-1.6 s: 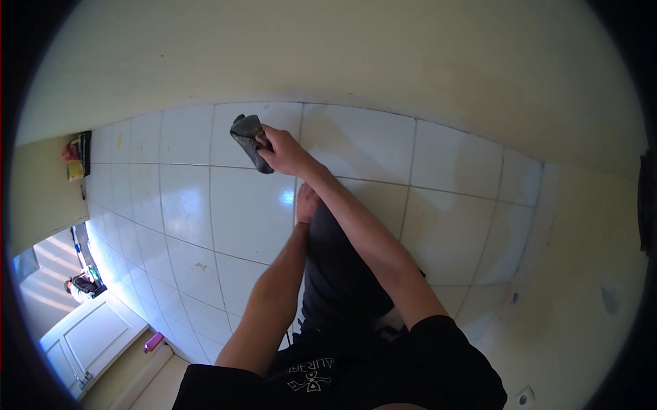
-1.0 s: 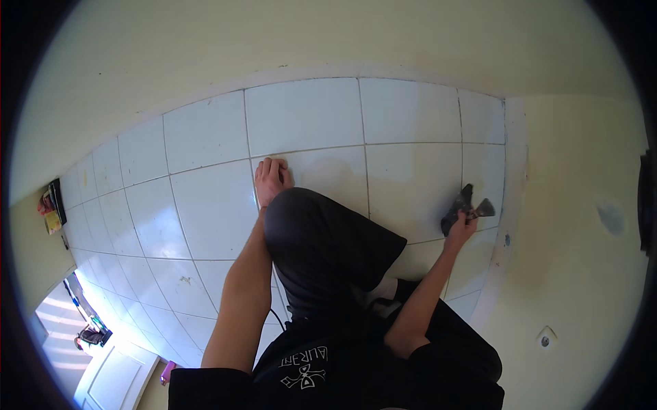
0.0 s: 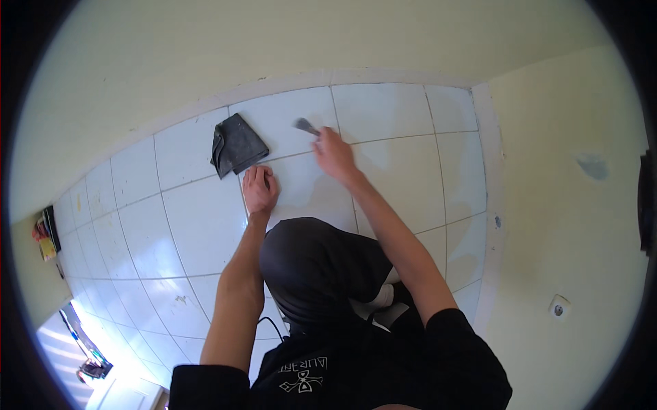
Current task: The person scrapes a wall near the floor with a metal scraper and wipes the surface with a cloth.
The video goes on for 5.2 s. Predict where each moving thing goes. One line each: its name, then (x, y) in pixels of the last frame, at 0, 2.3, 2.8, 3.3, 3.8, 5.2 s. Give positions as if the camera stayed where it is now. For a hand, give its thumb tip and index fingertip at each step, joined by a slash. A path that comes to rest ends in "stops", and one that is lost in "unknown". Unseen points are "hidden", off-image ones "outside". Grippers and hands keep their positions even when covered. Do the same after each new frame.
dark gray folded cloth: (237, 146) (237, 146) (237, 146) (237, 146) (246, 149) (254, 235)
metal scraper: (313, 130) (360, 158) stops
right hand: (314, 143)/(319, 137) (547, 378)/(560, 392) unknown

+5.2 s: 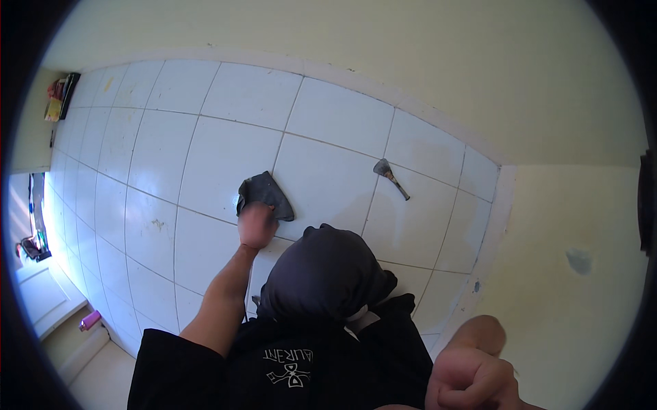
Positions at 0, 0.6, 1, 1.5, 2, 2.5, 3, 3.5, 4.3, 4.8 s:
right hand: outside outside outside/(546, 399) outside outside unknown

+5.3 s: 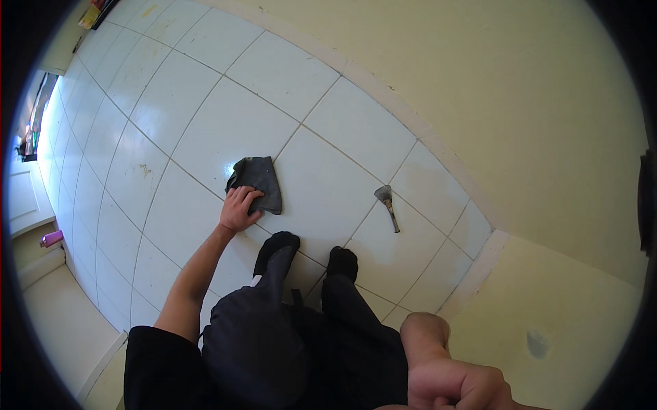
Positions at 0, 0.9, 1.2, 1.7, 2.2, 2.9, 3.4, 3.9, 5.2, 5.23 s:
metal scraper: (388, 205) (388, 205) (388, 205) (388, 205) (364, 197) (307, 111) (312, 117) stops

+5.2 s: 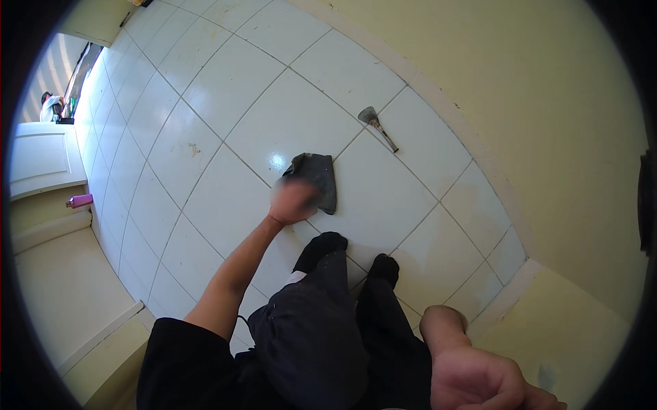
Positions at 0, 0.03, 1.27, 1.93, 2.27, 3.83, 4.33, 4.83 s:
dark gray folded cloth: (312, 181) (313, 181) (312, 182) (315, 181) (316, 181) (350, 179) stops
left hand: (312, 209)/(316, 192) (312, 209)/(316, 192) (311, 209)/(316, 192) (311, 208)/(316, 191) (312, 208)/(317, 191) (313, 191)/(317, 178) unknown

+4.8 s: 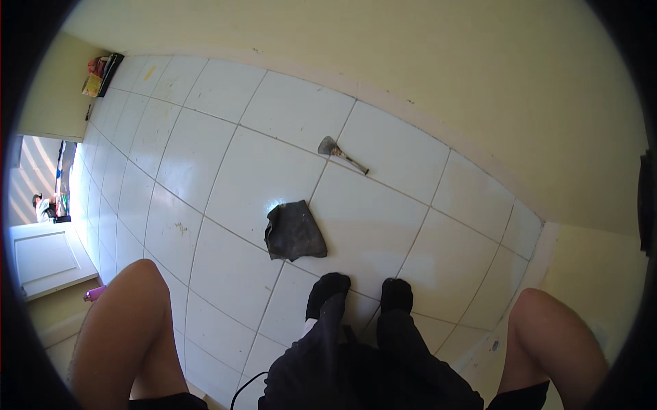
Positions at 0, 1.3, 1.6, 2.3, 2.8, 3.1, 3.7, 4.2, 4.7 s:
dark gray folded cloth: (294, 232) (294, 232) (294, 232) (296, 231) (247, 191) (228, 162) (330, 127) (145, 182) (286, 139)
metal scraper: (340, 154) (340, 154) (340, 154) (339, 153) (398, 145) (393, 152) (390, 159) (383, 161) (390, 157)
left hand: outside outside (127, 373)/(87, 363) (308, 254)/(313, 228) (249, 196)/(244, 185) (243, 165)/(226, 150) (336, 146)/(348, 128) (153, 183)/(149, 170) (294, 160)/(290, 132)

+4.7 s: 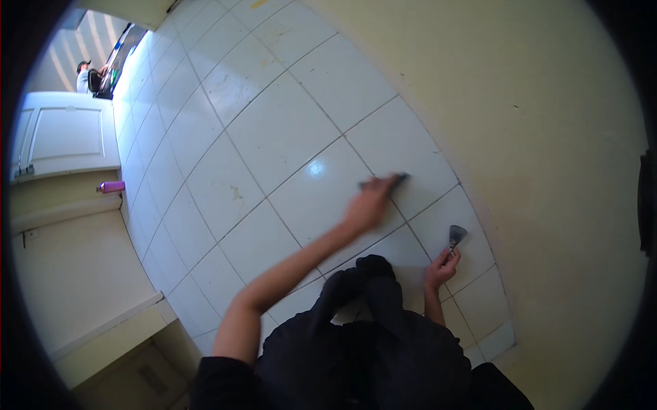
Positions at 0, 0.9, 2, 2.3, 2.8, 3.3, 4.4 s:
dark gray folded cloth: (386, 183) (270, 177) (292, 147) (294, 154) stops
metal scraper: (453, 245) (452, 242) (445, 239) (397, 211) (349, 193) (346, 191) (361, 184)
left hand: (380, 201)/(391, 175) (270, 164)/(270, 161) (295, 137)/(290, 129) (298, 151)/(294, 138) stops
right hand: (448, 249)/(452, 247) (452, 253)/(457, 251) (447, 249)/(452, 245) (413, 228)/(411, 210) (365, 212)/(355, 193) (358, 209)/(353, 190) (371, 195)/(370, 179)

